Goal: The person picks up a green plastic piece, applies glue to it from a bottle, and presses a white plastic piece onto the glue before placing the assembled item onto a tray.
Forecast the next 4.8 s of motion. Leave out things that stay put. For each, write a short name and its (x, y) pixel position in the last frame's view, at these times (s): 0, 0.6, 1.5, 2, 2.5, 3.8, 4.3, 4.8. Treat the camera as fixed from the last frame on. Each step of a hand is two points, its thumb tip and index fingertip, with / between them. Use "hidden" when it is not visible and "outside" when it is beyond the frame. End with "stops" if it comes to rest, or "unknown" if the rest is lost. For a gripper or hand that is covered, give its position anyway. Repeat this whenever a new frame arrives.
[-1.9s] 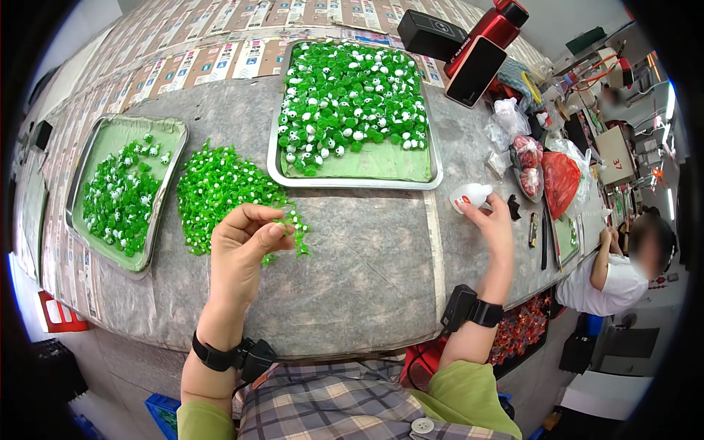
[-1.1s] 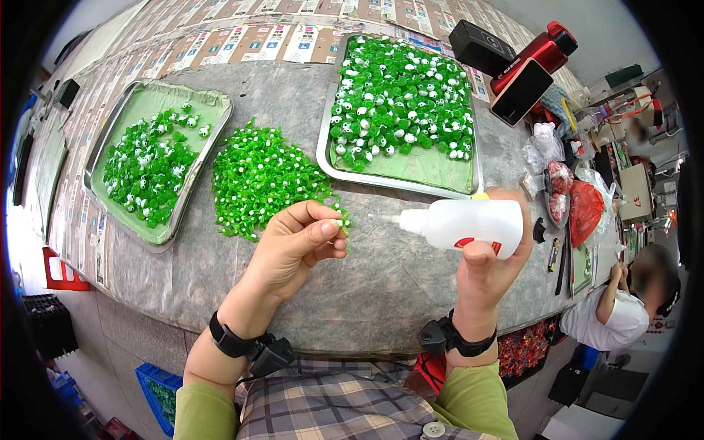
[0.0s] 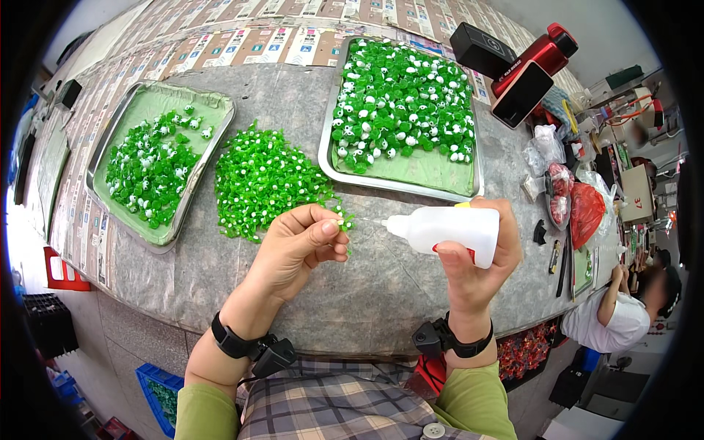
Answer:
white glue bottle with red label: (449, 232) (441, 237) (506, 215) stops
small green plastic piece: (342, 223) (340, 220) (337, 216) (337, 211) (332, 214) (350, 229) (353, 237) hidden
white and green panda-face piece: hidden hidden hidden (372, 169) (362, 189) (362, 232) (361, 236) hidden
right hand: (430, 249)/(460, 218) (422, 253)/(456, 224) (501, 217)/(512, 203) (388, 172)/(384, 167) (372, 201)/(369, 179) (372, 239)/(366, 222) (373, 237)/(359, 224) (361, 242)/(366, 233)

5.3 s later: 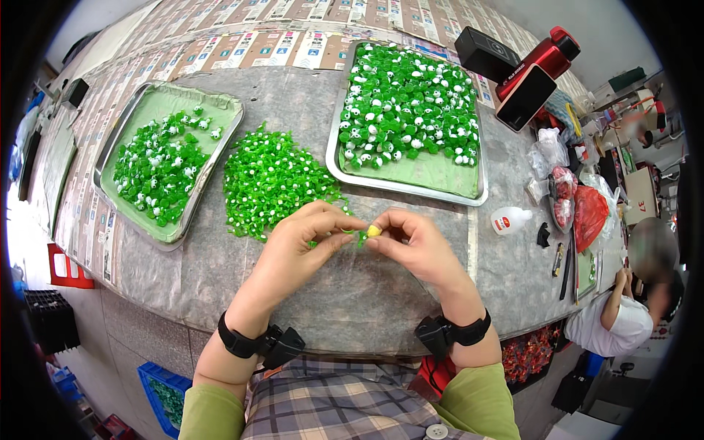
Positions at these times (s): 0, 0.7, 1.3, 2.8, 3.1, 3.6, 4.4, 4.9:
white glue bottle with red label: (509, 220) (509, 220) (429, 215) (444, 240) (454, 234) (459, 236) (502, 196) (502, 214)
small green plastic piece: (362, 235) (335, 208) (359, 230) hidden (351, 224) (352, 223) (348, 218) (340, 217)
left hand: (349, 238)/(359, 224) (323, 211)/(327, 199) (349, 228)/(358, 218) unknown
right hand: (370, 244)/(375, 238) (526, 220)/(537, 210) (425, 237)/(419, 203) (423, 256)/(459, 226) (442, 248)/(469, 221) (452, 248)/(476, 221) (501, 209)/(512, 190) (505, 218)/(516, 199)

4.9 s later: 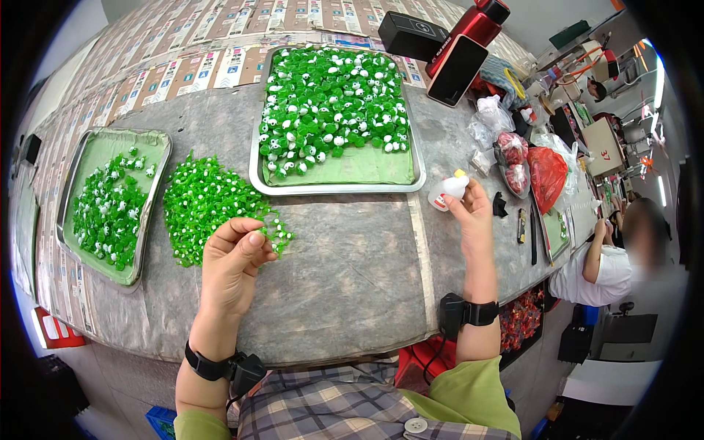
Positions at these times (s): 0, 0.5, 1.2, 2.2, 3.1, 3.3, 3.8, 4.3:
small green plastic piece: (266, 232) (262, 233) (262, 233) (272, 233) (284, 238) (285, 239) (288, 245) (288, 247)
white and green panda-face piece: hidden hidden hidden (306, 211) (296, 240) (298, 237) (296, 244) (295, 244)
left hand: (257, 232)/(258, 226) (255, 234)/(256, 226) (252, 233)/(254, 228) (259, 235)/(264, 229) (270, 239)/(275, 232) (271, 241)/(274, 234) (286, 252)/(280, 243) (288, 254)/(280, 247)
right hand: (449, 197)/(458, 175) (501, 206)/(508, 174) (391, 199)/(362, 168) (309, 218)/(313, 204) (306, 248)/(299, 232) (308, 245)/(305, 225) (306, 248)/(299, 230) (305, 247)/(292, 233)

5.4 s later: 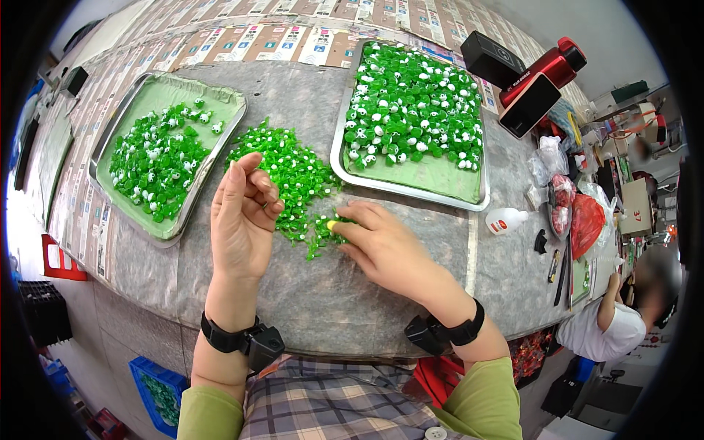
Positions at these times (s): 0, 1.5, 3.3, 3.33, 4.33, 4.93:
white glue bottle with red label: (505, 221) (505, 221) (505, 211) (498, 211) (457, 234) (450, 244)
small green plastic piece: hidden (379, 222) (359, 235) (358, 235) (349, 226) (349, 226)
left hand: (230, 168)/(257, 156) (332, 210)/(338, 203) (349, 235)/(349, 227) (348, 234)/(348, 227) (339, 223)/(340, 219) unknown
right hand: (349, 245)/(342, 222) (387, 231)/(398, 219) (493, 220)/(500, 200) (486, 221)/(493, 199) (447, 254)/(471, 218) (436, 262)/(462, 228)

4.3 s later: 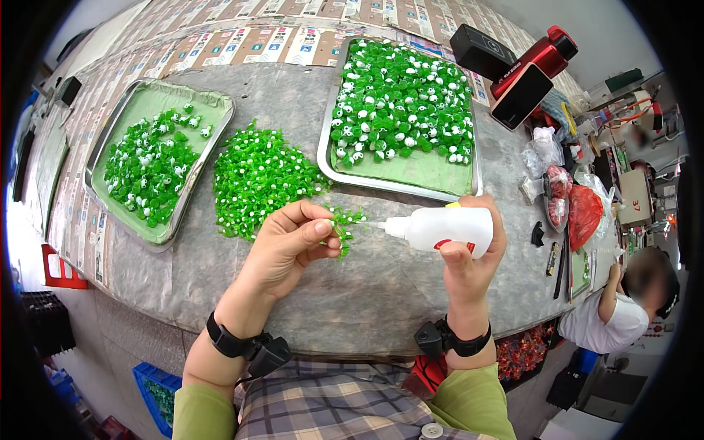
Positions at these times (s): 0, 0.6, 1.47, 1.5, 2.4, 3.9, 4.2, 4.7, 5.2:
white glue bottle with red label: (443, 229) (436, 239) (447, 239) (445, 238) (501, 190) (506, 213) stops
small green plastic piece: (336, 224) (335, 225) (335, 225) (335, 225) (331, 218) (346, 236) (352, 244) (343, 231) (346, 233)
right hand: (433, 250)/(458, 212) (422, 258)/(448, 223) (432, 254)/(458, 222) (433, 254)/(458, 222) (496, 199)/(504, 181) (371, 242)/(372, 220) (367, 249)/(364, 225) (374, 239)/(373, 222) (366, 242)/(368, 229)

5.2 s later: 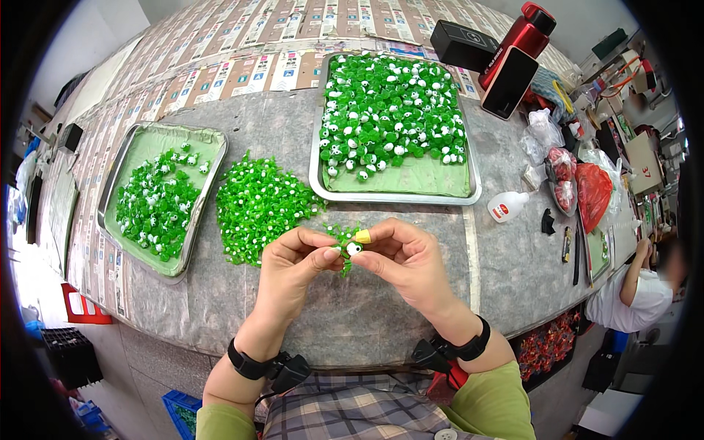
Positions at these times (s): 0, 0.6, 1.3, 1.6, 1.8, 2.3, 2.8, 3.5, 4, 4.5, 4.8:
white glue bottle with red label: (507, 206) (507, 206) (507, 206) (507, 206) (507, 206) (507, 206) (507, 206) (510, 199) (438, 233) (411, 252) (408, 252)
small green plastic piece: (342, 250) (343, 252) (346, 255) (273, 211) hidden hidden hidden hidden hidden hidden hidden
white and green panda-face piece: (354, 249) (353, 251) (355, 252) (277, 207) hidden hidden hidden hidden hidden hidden hidden
small green plastic piece: hidden hidden hidden hidden hidden (362, 234) (361, 260) (332, 237) (331, 245) stops
left hand: (331, 249)/(330, 243) (337, 254)/(334, 247) (342, 260)/(337, 253) (262, 223)/(266, 219) (163, 217)/(174, 201) (313, 238)/(325, 225) (353, 268)/(355, 254) (323, 239)/(333, 225) (320, 241)/(324, 239) stops
right hand: (361, 257)/(362, 244) (359, 260)/(358, 245) (365, 256)/(352, 239) (376, 234)/(373, 224) (373, 236)/(378, 228) (372, 241)/(378, 236) (370, 250)/(368, 244) (500, 204)/(509, 188) (435, 250)/(468, 201) (400, 268)/(435, 228) (396, 266)/(429, 227)

